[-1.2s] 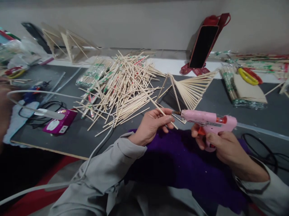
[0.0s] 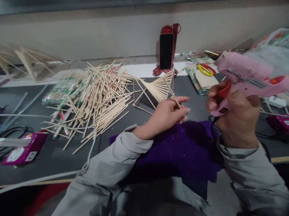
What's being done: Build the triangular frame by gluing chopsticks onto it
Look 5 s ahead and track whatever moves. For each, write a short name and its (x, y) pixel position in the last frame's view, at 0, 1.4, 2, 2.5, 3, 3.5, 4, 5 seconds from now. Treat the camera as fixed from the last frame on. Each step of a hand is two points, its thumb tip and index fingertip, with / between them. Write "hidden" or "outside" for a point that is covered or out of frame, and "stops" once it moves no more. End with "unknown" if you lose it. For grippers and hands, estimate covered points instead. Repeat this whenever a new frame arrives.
pink hot glue gun: (246, 77) (188, 111) (186, 111) (189, 106) (191, 100) (185, 102) (191, 103) (157, 80)
wooden chopstick: (174, 98) (135, 104) (135, 104) (137, 104) (147, 122) (160, 117) (162, 120) (138, 138)
left hand: (190, 111)/(190, 109) (141, 103)/(141, 102) (141, 103)/(142, 102) (141, 103)/(141, 102) (176, 128)/(175, 124) (187, 129)/(180, 128) (185, 133)/(181, 127) (162, 150)/(159, 153)
right hand: (229, 90)/(223, 88) (179, 120)/(186, 129) (178, 120)/(188, 131) (184, 114)/(179, 118) (197, 103)/(178, 108) (190, 107)/(173, 106) (196, 103)/(180, 104) (167, 84)/(143, 92)

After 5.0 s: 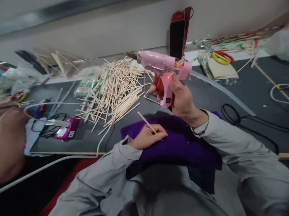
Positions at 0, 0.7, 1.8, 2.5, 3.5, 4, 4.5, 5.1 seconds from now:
pink hot glue gun: (165, 68) (141, 92) (184, 48) (168, 78) (170, 90) (171, 90) stops
wooden chopstick: (148, 123) (146, 128) (144, 94) (119, 85) (122, 86) (124, 86) stops
left hand: (169, 134)/(166, 137) (167, 140)/(173, 138) (159, 91)/(157, 85) (124, 81)/(126, 77) (126, 81)/(126, 80) stops
right hand: (173, 71)/(152, 81) (143, 96)/(138, 101) (188, 49)/(169, 63) (168, 84)/(164, 88) (170, 95)/(167, 100) (169, 95)/(169, 102) (171, 95)/(171, 104) (171, 96)/(172, 106)

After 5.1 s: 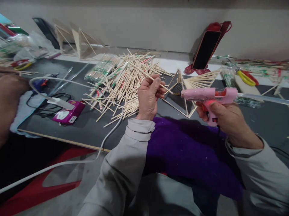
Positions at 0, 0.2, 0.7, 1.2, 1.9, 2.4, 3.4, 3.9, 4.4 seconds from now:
pink hot glue gun: (210, 97) (212, 96) (209, 97) (214, 97) (213, 98) (215, 99) (213, 100) (214, 101) (216, 102)
wooden chopstick: (154, 80) (155, 80) (156, 81) (157, 82) (159, 83) (159, 83) (160, 83) stops
left hand: (160, 76)/(159, 76) (161, 76)/(159, 76) (162, 77)/(160, 78) (162, 77)/(161, 78) (166, 79)/(164, 80) (165, 79)/(163, 80) (168, 79)/(164, 80) stops
right hand: (207, 103)/(201, 114) (209, 102)/(201, 109) (206, 103)/(200, 113) (212, 103)/(203, 108) (210, 104)/(202, 111) (212, 105)/(204, 110) (211, 107)/(203, 112) (212, 107)/(203, 115) (213, 108)/(205, 115)

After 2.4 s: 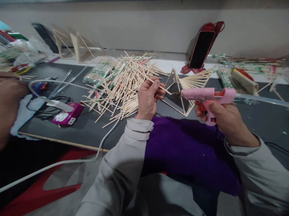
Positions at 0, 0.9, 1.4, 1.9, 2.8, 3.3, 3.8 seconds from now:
left hand: (160, 78)/(158, 79) (162, 79)/(160, 80) stops
right hand: (206, 102)/(198, 108) (205, 104)/(198, 110) (206, 105)/(199, 112) (207, 105)/(200, 112) stops

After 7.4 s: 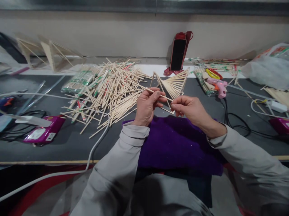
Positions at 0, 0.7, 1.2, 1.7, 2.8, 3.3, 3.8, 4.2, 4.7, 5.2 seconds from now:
pink hot glue gun: (219, 86) (219, 86) (219, 86) (219, 86) (206, 78) (194, 94) stops
wooden chopstick: (155, 93) (157, 94) (158, 94) (159, 94) (147, 91) stops
left hand: (162, 91)/(158, 91) (162, 92)/(160, 92) (165, 91)/(161, 92) (167, 92)/(162, 93) (151, 86)/(150, 88) stops
right hand: (171, 107)/(173, 107) (172, 106)/(173, 107) (199, 99)/(197, 102) (219, 94)/(220, 96) (203, 95)/(196, 86) (192, 109)/(191, 103) (192, 106)/(194, 104) stops

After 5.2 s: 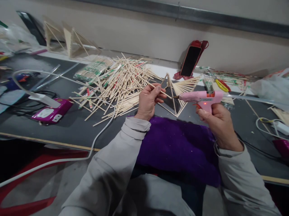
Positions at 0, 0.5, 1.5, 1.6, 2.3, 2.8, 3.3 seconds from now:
pink hot glue gun: (203, 98) (203, 99) (209, 97) (216, 91) (210, 115) (204, 116) (202, 117)
wooden chopstick: (157, 89) (157, 89) (156, 88) (156, 88) (163, 93) stops
left hand: (162, 85)/(160, 86) (163, 86)/(161, 87) (160, 83)/(157, 85) (161, 83)/(158, 85) (168, 89)/(166, 91) (170, 91)/(169, 91) (170, 91)/(168, 91)
right hand: (198, 111)/(200, 112) (198, 111)/(199, 111) (203, 108)/(202, 106) (211, 102)/(211, 100) (204, 125)/(203, 126) (200, 125)/(200, 122) (199, 124)/(198, 119)

